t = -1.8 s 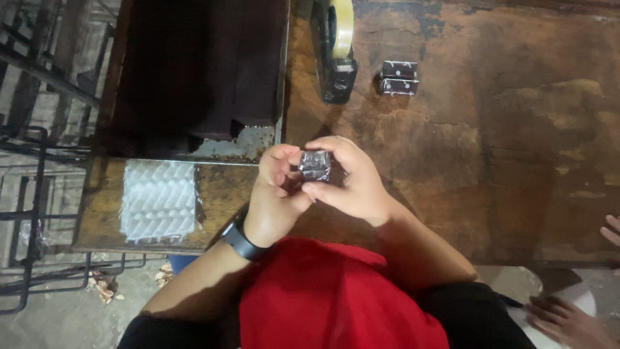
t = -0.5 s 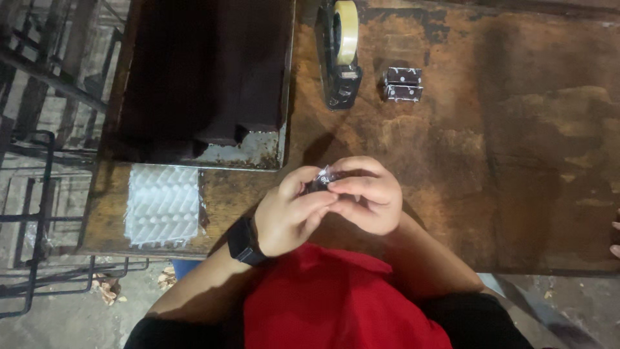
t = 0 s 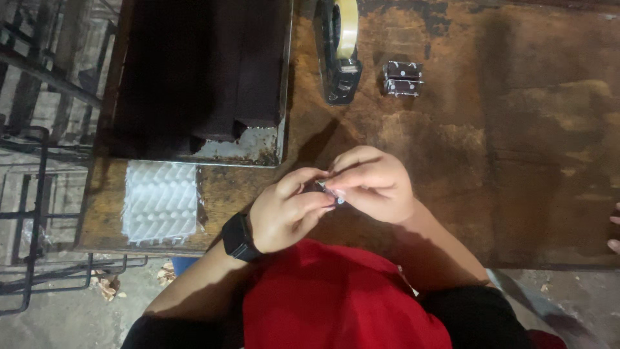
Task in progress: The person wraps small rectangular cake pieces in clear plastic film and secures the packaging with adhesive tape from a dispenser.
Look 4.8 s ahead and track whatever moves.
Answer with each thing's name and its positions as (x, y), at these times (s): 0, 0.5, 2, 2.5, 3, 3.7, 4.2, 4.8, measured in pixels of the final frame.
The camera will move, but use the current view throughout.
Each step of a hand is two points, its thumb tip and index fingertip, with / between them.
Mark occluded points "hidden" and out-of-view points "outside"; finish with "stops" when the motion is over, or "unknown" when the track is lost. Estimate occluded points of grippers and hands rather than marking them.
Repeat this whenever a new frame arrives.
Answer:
plastic-wrapped dark cake piece: (328, 192) (323, 183) (310, 170) (313, 184) (325, 199) (377, 132) (409, 111) (409, 98)
left hand: (326, 210)/(329, 200) (323, 201)/(323, 183) (319, 190)/(307, 157) (320, 196)/(316, 168) (321, 211)/(316, 184) (300, 194)/(284, 148) (192, 219)/(176, 210) (184, 223)/(173, 213)
right hand: (336, 191)/(331, 187) (360, 170)/(349, 171) (322, 162)/(321, 154) (318, 175)/(321, 164) (329, 174)/(324, 167) (390, 120)/(400, 109) (400, 119)/(421, 101) (401, 107)/(425, 98)

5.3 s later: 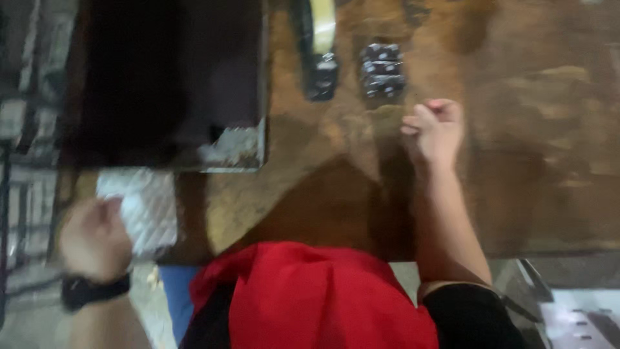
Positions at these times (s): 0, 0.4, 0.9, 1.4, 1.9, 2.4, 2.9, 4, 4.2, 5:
small dark rectangular cake piece: (177, 157) (177, 157) (177, 157) (177, 157) (177, 157) (177, 157) (152, 167) (306, 188) (307, 188) (309, 192)
clear plastic film sheet with white dots: (131, 208) (106, 175) (304, 195) (298, 192) (306, 171) (311, 186) stops
left hand: (115, 202)/(118, 209) (102, 187)/(112, 188) (314, 231)/(318, 219) (299, 226)/(303, 209) (301, 220)/(298, 174) (153, 181)/(122, 145) (151, 181)/(131, 162) (302, 201)/(302, 177) (297, 218)/(295, 177) (295, 204)/(297, 198)
right hand: (418, 106)/(431, 101) (421, 135)/(430, 126) (340, 198)/(335, 188) (319, 189)/(323, 188) (334, 208)/(319, 184) (334, 211)/(332, 171) (336, 206)/(330, 174) (327, 219)/(326, 168) (328, 219)/(327, 167) (321, 211)/(320, 203)

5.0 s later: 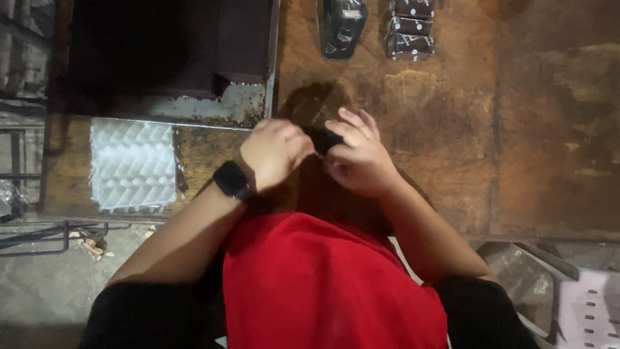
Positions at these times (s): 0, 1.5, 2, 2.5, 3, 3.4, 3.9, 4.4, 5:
small dark rectangular cake piece: (322, 140) (328, 137) (323, 145) (319, 136) (336, 114) (339, 123) (346, 145) (343, 148) (331, 125)
clear plastic film sheet with white dots: (322, 140) (331, 137) (321, 143) (315, 132) (334, 105) (335, 118) (344, 139) (341, 144) (329, 121)
left hand: (304, 152)/(307, 146) (317, 143)/(331, 129) (316, 154)/(324, 132) (313, 147)/(296, 139) (330, 125)/(326, 95) (331, 143)/(327, 112) (328, 161)/(349, 153) (327, 157)/(345, 149) (319, 137)/(330, 118)
right hand: (331, 162)/(331, 152) (336, 105)/(334, 99) (339, 147)/(333, 142) (333, 153)/(332, 144) (336, 140)/(351, 130) (348, 138)/(358, 123) (347, 162)/(355, 145) (353, 152)/(351, 138) outside

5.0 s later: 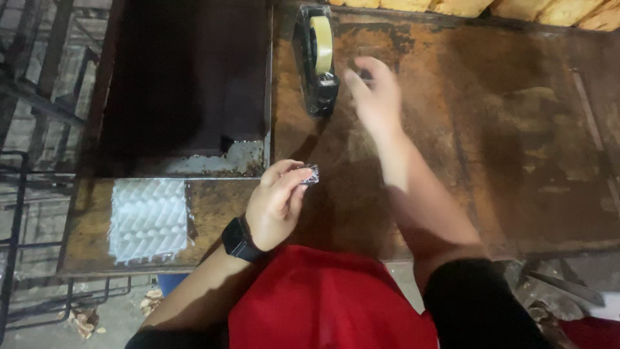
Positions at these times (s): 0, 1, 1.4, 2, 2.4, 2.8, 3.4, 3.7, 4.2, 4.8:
small dark rectangular cake piece: (309, 175) (286, 161) (292, 171) (300, 178) (307, 186) (295, 166) (305, 180) (303, 176) (302, 185) (300, 192)
clear plastic film sheet with white dots: (309, 175) (286, 161) (292, 171) (300, 178) (307, 186) (293, 165) (304, 176) (303, 173) (301, 184) (300, 192)
left hand: (301, 187)/(308, 170) (288, 171)/(282, 146) (294, 180)/(293, 152) (297, 189)/(293, 168) (299, 195)/(293, 172) (290, 177)/(264, 138) (309, 198)/(298, 167) (306, 194)/(289, 168) (302, 205)/(308, 195) (302, 212)/(309, 203)
right hand: (343, 77)/(347, 70) (307, 153)/(303, 144) (299, 163)/(296, 154) (307, 174)/(316, 148) (312, 167)/(307, 142) (297, 181)/(301, 153) (312, 173)/(316, 173) (313, 189)/(324, 159) (308, 206)/(312, 188) (309, 195)/(306, 189)

